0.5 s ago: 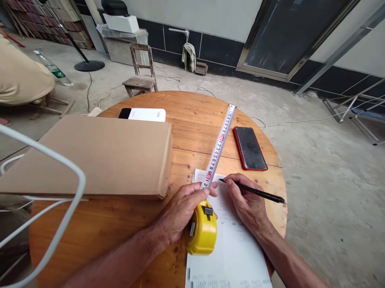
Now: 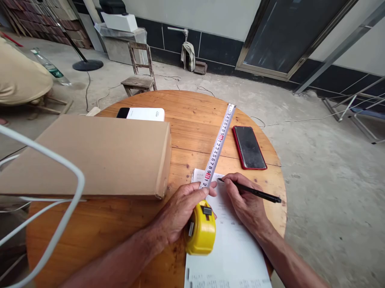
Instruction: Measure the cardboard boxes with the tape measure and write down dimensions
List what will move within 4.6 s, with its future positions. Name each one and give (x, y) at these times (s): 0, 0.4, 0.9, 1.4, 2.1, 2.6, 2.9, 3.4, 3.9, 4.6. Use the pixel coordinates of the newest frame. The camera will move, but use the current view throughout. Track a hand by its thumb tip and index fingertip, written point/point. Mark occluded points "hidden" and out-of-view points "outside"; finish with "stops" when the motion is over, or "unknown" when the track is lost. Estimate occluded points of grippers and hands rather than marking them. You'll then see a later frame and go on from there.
black pen: (251, 190) (249, 191) (250, 190) (255, 189) (252, 189) (250, 189) (251, 189) (254, 189) (253, 189) (261, 187)
right hand: (227, 181)/(223, 182) (226, 181)/(223, 183) (227, 181)/(223, 183) (230, 180)/(227, 182) (229, 180)/(224, 182) (228, 181)/(223, 183) (228, 180)/(224, 183) (229, 179)/(226, 182) (229, 180)/(225, 183) (235, 178)/(232, 181)

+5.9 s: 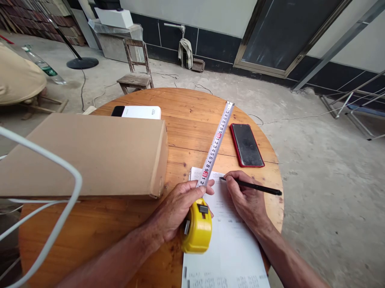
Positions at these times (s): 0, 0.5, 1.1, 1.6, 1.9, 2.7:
black pen: (252, 186) (267, 186) (260, 187) (253, 204) (244, 204) (234, 208)
left hand: (209, 187)/(215, 189) (208, 186)/(213, 193) (210, 191)/(212, 196) (211, 193)/(212, 196) (213, 193)/(212, 195) (214, 195)/(213, 193)
right hand: (228, 177)/(225, 181) (241, 173)/(237, 174) (246, 178)/(242, 170) (246, 194)/(237, 181) (239, 196)/(228, 185) (240, 207)/(226, 196)

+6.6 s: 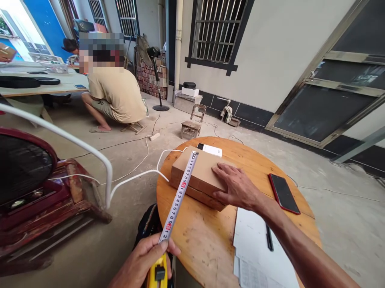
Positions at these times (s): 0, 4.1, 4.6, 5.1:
yellow tape measure: (158, 274) (114, 244) hidden hidden
black pen: (269, 236) (269, 236) (269, 236) (272, 229)
brown cardboard box: (203, 177) (209, 187) (203, 170) (203, 170)
left hand: (168, 239)/(175, 253) (150, 231)/(148, 244) unknown
right hand: (215, 194)/(212, 169) (225, 191)/(220, 173) (231, 191)/(229, 178) (275, 235)/(267, 233)

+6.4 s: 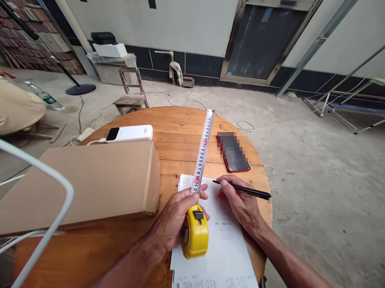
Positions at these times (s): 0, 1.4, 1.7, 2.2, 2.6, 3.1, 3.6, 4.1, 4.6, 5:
black pen: (242, 189) (239, 189) (237, 190) (241, 190) (237, 191) (236, 191) (233, 190) (233, 189) (238, 189) (240, 190)

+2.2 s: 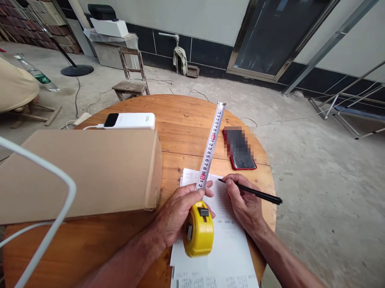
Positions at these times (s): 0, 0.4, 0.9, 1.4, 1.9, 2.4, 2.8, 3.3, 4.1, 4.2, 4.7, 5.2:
black pen: (251, 190) (246, 191) (244, 191) (242, 190) (242, 189) (247, 190) (249, 190) (247, 189) (243, 190) (244, 190) (244, 190) (249, 189)

